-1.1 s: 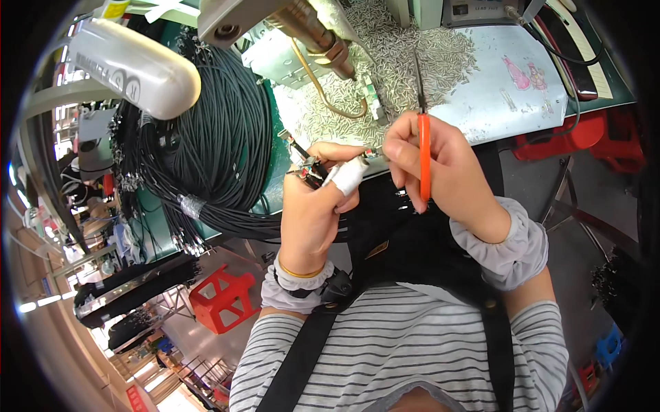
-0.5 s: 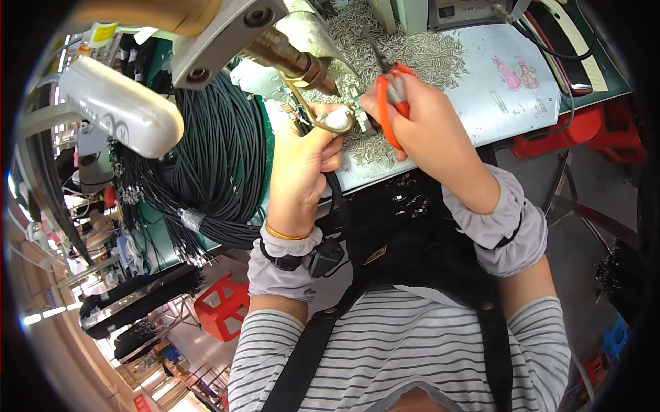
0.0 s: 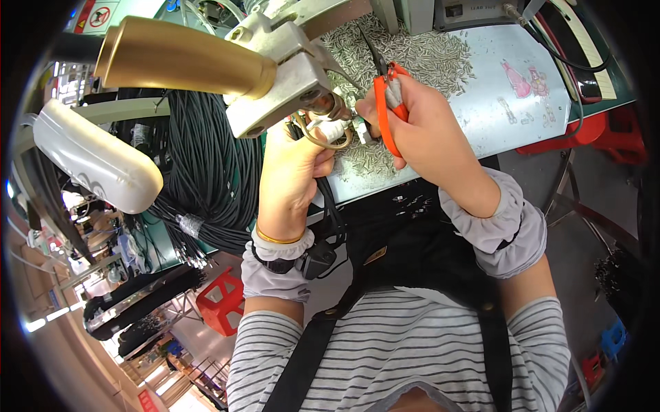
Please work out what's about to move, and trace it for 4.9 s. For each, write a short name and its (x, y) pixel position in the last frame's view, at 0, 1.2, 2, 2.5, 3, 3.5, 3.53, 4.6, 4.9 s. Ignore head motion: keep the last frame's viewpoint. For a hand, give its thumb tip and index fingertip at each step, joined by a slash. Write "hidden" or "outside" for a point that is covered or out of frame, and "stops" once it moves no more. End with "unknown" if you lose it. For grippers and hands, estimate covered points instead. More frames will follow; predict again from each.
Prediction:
orange-handled scissors: (386, 91) (425, 187) (407, 230) (423, 236) (423, 207) (394, 211) (393, 210) (385, 89) (387, 89)
bunch of black cables with metal connectors: (305, 132) (338, 208) (314, 219) (313, 215) (320, 232) (310, 233) (310, 233) (300, 132) (298, 135)
left hand: (336, 120)/(329, 117) (370, 212)/(370, 189) (356, 223)/(352, 185) (347, 214)/(358, 194) (369, 217)/(358, 201) (352, 215)/(347, 206) (352, 214)/(347, 206) (335, 126)/(334, 125) (335, 129)/(333, 125)
right hand: (365, 109)/(371, 113) (379, 205)/(373, 184) (383, 186)/(378, 180) (385, 211)/(379, 204) (385, 202)/(383, 200) (378, 232)/(400, 211) (378, 229)/(400, 211) (360, 107)/(373, 117) (360, 108)/(372, 117)

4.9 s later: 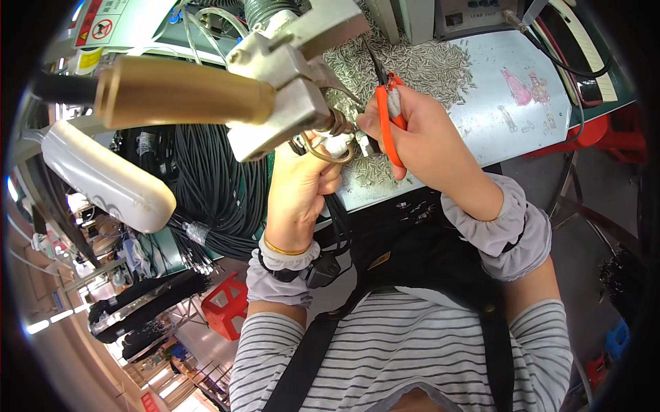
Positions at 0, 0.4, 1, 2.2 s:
orange-handled scissors: (388, 100) (406, 134) (429, 211) (422, 241)
bunch of black cables with metal connectors: (302, 146) (306, 182) (333, 225) (342, 236)
left hand: (338, 140)/(336, 136) (340, 163)/(342, 158) (366, 213)/(369, 201) (376, 221)/(373, 205)
right hand: (362, 119)/(374, 128) (376, 150)/(386, 150) (398, 217)/(395, 190) (401, 213)/(398, 208)

